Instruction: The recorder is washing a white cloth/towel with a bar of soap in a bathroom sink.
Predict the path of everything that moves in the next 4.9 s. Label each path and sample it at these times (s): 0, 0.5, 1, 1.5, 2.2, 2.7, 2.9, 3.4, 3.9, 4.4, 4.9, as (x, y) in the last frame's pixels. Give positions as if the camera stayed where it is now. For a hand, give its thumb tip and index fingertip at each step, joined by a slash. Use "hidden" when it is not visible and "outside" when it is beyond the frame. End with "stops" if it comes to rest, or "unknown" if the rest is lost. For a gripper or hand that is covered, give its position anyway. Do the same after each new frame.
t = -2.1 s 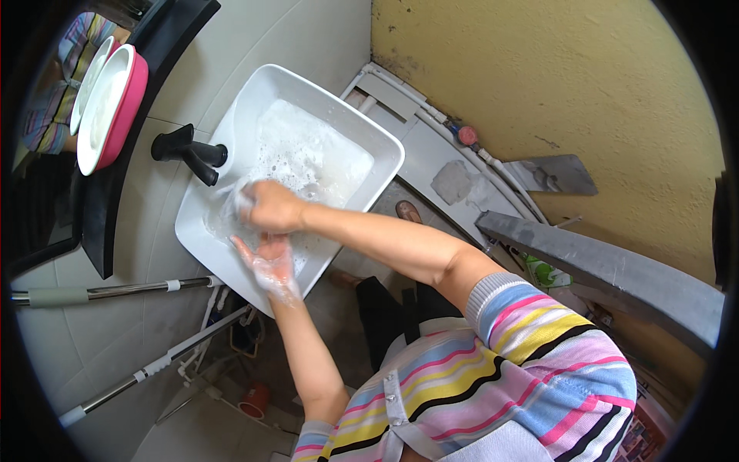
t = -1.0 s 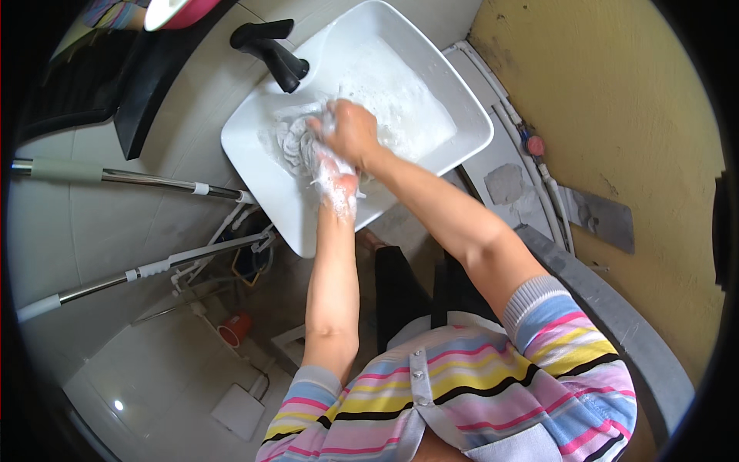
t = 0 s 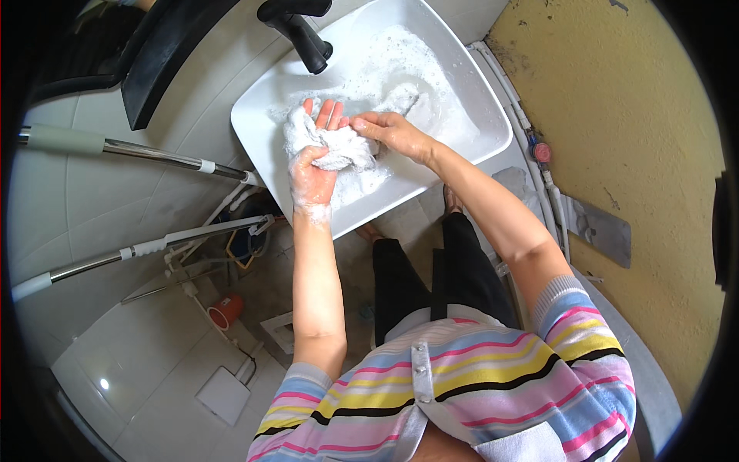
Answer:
white towel: (337, 143) (341, 147) (338, 141) (350, 150) (329, 162) (312, 163) (332, 167) (322, 178) (333, 154) (327, 151) (330, 157)
white oval soap bar: hidden hidden hidden hidden outside hidden (359, 104) (303, 164) (312, 167) (309, 160) (304, 151)
left hand: (325, 150)/(311, 102) (312, 183)/(312, 134) (321, 192)/(326, 155) (353, 178)/(342, 154) (357, 145)/(340, 127) (303, 145)/(311, 125) (304, 139)/(325, 115) (344, 157)/(321, 134) (311, 144)/(316, 124) (308, 132)/(328, 120) (364, 160)/(310, 118)
right hand: (355, 134)/(355, 120) (362, 116)/(360, 111) (330, 189)/(326, 168) (335, 223)/(330, 209) outside unknown

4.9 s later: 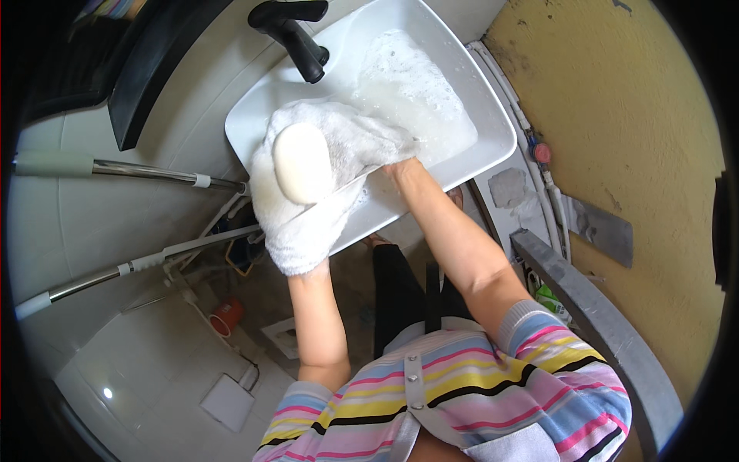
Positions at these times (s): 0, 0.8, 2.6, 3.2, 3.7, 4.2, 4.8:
white towel: (329, 167) (317, 173) (355, 165) (364, 173) (359, 170) (331, 183) (353, 183)
white oval soap bar: (303, 163) hidden (344, 161) hidden hidden hidden (364, 160)
left hand: (366, 173)/(308, 130) (313, 134)/(322, 114) (370, 147)/(337, 125) (329, 143)/(348, 115) (398, 147)/(374, 121) (336, 152)/(341, 126) (390, 153)/(363, 128)
right hand: (355, 124)/(352, 107) (310, 133)/(313, 111) (425, 69)/(393, 72) (353, 100)/(354, 89) (373, 82)/(372, 83) (344, 156)/(331, 136) (365, 103)/(356, 96)

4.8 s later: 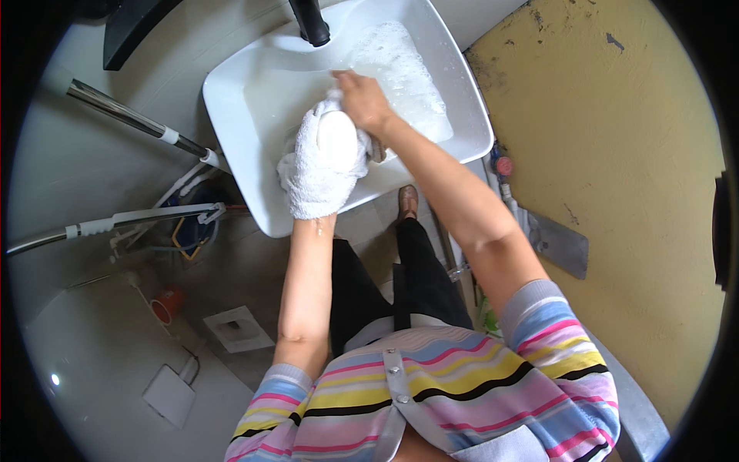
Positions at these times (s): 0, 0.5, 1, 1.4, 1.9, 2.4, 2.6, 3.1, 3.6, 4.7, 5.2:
white towel: (320, 165) (329, 152) (311, 153) (307, 143) (312, 145) (304, 157) (301, 153) (292, 134) (278, 129) (303, 138) (293, 146)
white oval soap bar: (337, 140) (301, 165) hidden hidden hidden hidden hidden hidden hidden (317, 149) (313, 146)
left hand: (365, 137)/(342, 108) (340, 162)/(294, 118) (302, 120)/(317, 98) (310, 102)/(324, 79) (301, 115)/(315, 96) (327, 119)/(319, 105) (334, 123)/(327, 111) (298, 118)/(294, 105) (262, 133)/(281, 107) (315, 120)/(314, 97) (263, 137)/(287, 114)
right hand: (344, 87)/(335, 79) (393, 78)/(364, 82) (317, 133)/(320, 106) (309, 90)/(313, 79) (329, 73)/(327, 78) (319, 85)/(326, 87) (333, 105)/(338, 93) (340, 119)/(342, 111) (287, 159)/(267, 141) (337, 79)/(325, 74) (302, 111)/(303, 113)

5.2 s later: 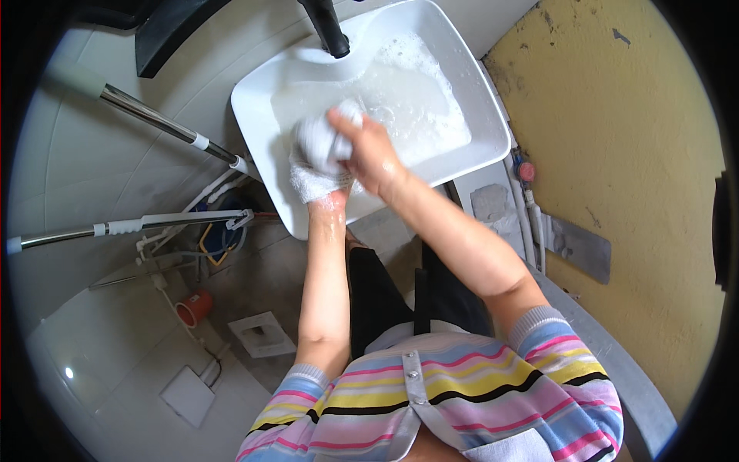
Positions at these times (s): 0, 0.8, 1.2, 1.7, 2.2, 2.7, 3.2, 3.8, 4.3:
white towel: (321, 150) (329, 163) (337, 143) (279, 148) (295, 137) (295, 117) (334, 127) (318, 127) (338, 123)
white oval soap bar: (340, 150) (335, 146) (365, 111) (440, 44) outside outside hidden hidden hidden
left hand: (292, 142)/(315, 120) (302, 131)/(328, 100) (335, 119)/(349, 97) (269, 136)/(276, 135) (263, 124)/(285, 112) (253, 124)/(265, 93) (308, 114)/(333, 112) (318, 108)/(339, 97) (323, 102)/(346, 98)
right hand: (329, 116)/(330, 118) (348, 93)/(361, 84) (350, 105)/(359, 90) (436, 48)/(421, 45) outside (361, 142)/(372, 114) (351, 116)/(347, 109) (335, 106)/(340, 85) (349, 93)/(351, 85)

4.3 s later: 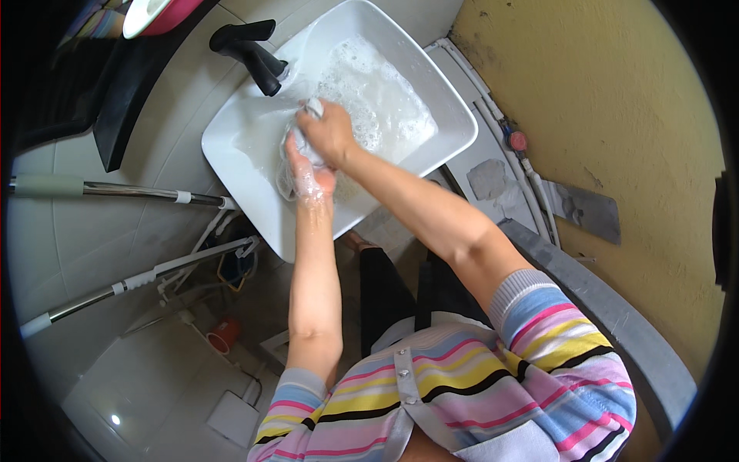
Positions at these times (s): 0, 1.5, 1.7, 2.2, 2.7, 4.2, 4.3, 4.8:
white towel: (300, 148) (300, 151) (304, 149) (271, 166) (303, 151) (297, 150) (288, 154) (315, 143)
left hand: (279, 133)/(304, 119) (248, 175)/(250, 166) (289, 166)/(277, 148) (274, 144)/(301, 122) (276, 138)/(297, 121) (269, 135)/(289, 124) (294, 140)/(293, 126) (294, 129)/(316, 112)
right hand: (301, 117)/(303, 107) (329, 118)/(313, 99) (305, 132)/(287, 119) (280, 179)/(281, 159) (287, 132)/(284, 114) (300, 178)/(292, 153) (282, 203)/(270, 183) (299, 132)/(302, 125)

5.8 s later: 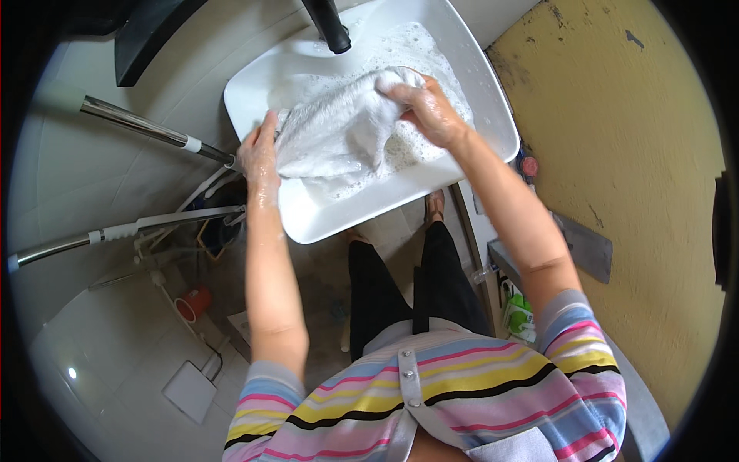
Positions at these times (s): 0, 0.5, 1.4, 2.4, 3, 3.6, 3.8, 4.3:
white towel: (341, 127) (357, 118) (356, 108) (331, 124) (372, 128) (374, 111) (373, 108) (381, 115)
left hand: (288, 121)/(279, 122) (323, 107)/(346, 97) (325, 105)/(318, 91) (236, 126)/(223, 109) (349, 164)/(328, 125) (363, 165)/(351, 139) (367, 152)/(359, 138) (366, 103)/(361, 109)
right hand: (382, 90)/(375, 87) (345, 96)/(351, 82) (390, 73)/(383, 83) (397, 92)/(392, 82) (394, 127)/(372, 94) (400, 125)/(374, 105) (396, 123)/(378, 109) (398, 106)/(393, 108)

